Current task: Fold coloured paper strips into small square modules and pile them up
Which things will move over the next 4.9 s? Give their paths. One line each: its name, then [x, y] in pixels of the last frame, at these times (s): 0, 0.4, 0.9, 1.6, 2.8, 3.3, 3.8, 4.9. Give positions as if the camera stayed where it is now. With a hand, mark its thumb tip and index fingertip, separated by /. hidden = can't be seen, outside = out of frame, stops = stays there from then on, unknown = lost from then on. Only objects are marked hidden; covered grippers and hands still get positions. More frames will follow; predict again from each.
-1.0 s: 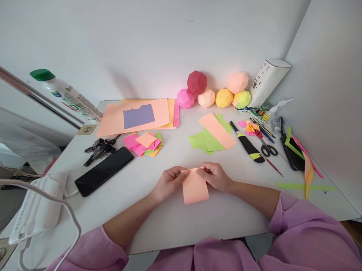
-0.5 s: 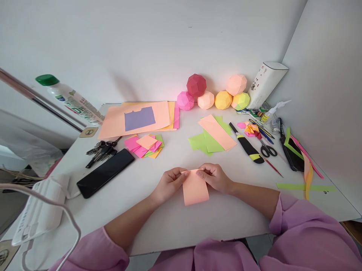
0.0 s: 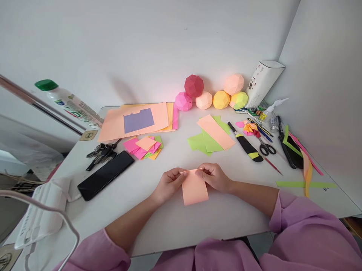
folded peach paper strip: [195, 187] [194, 189] [193, 195] [197, 168] [193, 161] [194, 161] [189, 159] [193, 162]
left hand: [187, 173]/[192, 174] [188, 173]/[191, 177] [191, 178]/[192, 182] [192, 178]/[193, 181] [191, 177]/[190, 181] [191, 176]/[190, 180] [187, 173]/[187, 178] [190, 179]/[188, 184]
right hand: [197, 172]/[200, 177] [197, 173]/[197, 175] [197, 179]/[198, 181] [207, 155]/[208, 157] [194, 179]/[196, 167] [194, 181]/[192, 173] [195, 175]/[194, 163] [196, 178]/[193, 166]

